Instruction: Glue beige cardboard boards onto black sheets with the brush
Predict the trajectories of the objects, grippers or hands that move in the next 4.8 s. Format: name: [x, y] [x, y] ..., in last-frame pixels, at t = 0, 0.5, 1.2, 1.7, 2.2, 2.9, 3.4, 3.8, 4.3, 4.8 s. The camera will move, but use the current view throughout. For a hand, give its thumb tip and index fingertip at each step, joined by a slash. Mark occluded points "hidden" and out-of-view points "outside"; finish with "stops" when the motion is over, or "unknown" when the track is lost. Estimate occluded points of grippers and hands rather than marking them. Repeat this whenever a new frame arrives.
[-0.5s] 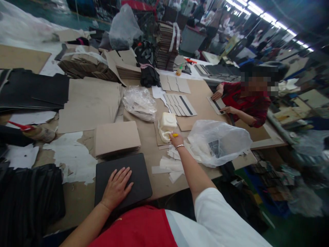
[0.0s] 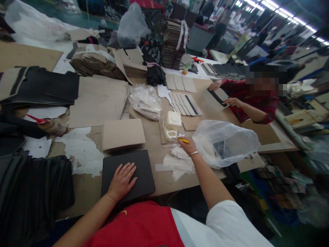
yellow-handled glue brush: [182, 140] [160, 131] [126, 118] [151, 135] [120, 121] [146, 132] [139, 136] [161, 135] [155, 125] [147, 112]
beige cardboard board: [123, 133] [123, 133] [123, 133] [123, 133] [123, 133] [116, 119] [84, 128] [64, 132] [60, 136] [76, 126]
beige cardboard board: hidden hidden hidden hidden hidden [127, 132] [129, 134] [140, 136] [138, 137] [129, 129]
left hand: [135, 178]/[138, 168] [131, 160]/[132, 149] [133, 150]/[132, 142] [128, 144]/[128, 139] [129, 145]/[129, 139] [110, 134]/[112, 133] [79, 149]/[74, 147] [64, 156]/[54, 150] [58, 157]/[48, 152] [69, 147]/[62, 142]

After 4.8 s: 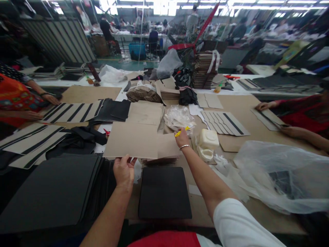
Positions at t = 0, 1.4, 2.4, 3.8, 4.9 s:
yellow-handled glue brush: [183, 131] [192, 186] [192, 186] [190, 174] [174, 180]
beige cardboard board: [133, 140] [163, 188] stops
left hand: [129, 155]/[125, 151] [142, 196]/[141, 198] [143, 196]/[141, 198] [148, 198]/[154, 191] [170, 207]/[171, 195]
right hand: [175, 133]/[178, 131] [184, 189]/[186, 190] [184, 189]/[184, 189] [188, 175]/[186, 169] [173, 178]/[170, 177]

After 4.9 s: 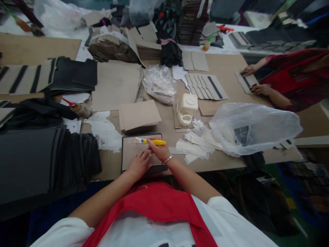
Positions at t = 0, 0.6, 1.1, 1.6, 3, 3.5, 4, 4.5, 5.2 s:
yellow-handled glue brush: [151, 142] [189, 147] [178, 151] [167, 139] [164, 137] [167, 136] [163, 133] [163, 133] [157, 140]
thin white strip: hidden hidden [173, 152] [152, 143] [144, 138] [144, 141] [142, 137] stops
left hand: [150, 164]/[151, 155] [151, 164]/[152, 156] [150, 161]/[150, 153] [153, 142]/[153, 144] [130, 141]/[129, 132] [126, 141]/[127, 141] [126, 139]/[124, 136] [126, 140]/[124, 135] [144, 155]/[140, 141]
right hand: [149, 140]/[147, 140] [183, 150]/[181, 145] [179, 150]/[176, 149] [156, 147]/[157, 139] [158, 143]/[157, 142] [160, 140]/[161, 137] [157, 137]/[158, 134] [157, 137]/[158, 134] [154, 146]/[151, 143]

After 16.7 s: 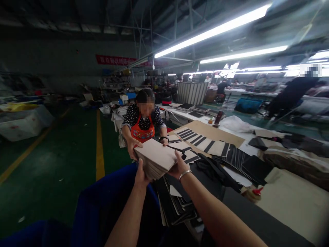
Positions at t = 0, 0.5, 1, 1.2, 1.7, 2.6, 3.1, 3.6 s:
stack of beige cardboard boards: [156, 158] [156, 161] [207, 172] [286, 227] hidden outside outside hidden
left hand: [142, 159]/[147, 154] [140, 167]/[148, 163] [194, 181]/[198, 175] [237, 208]/[234, 196] unknown
right hand: [174, 152]/[170, 157] [169, 167]/[166, 166] [239, 207]/[255, 189] unknown

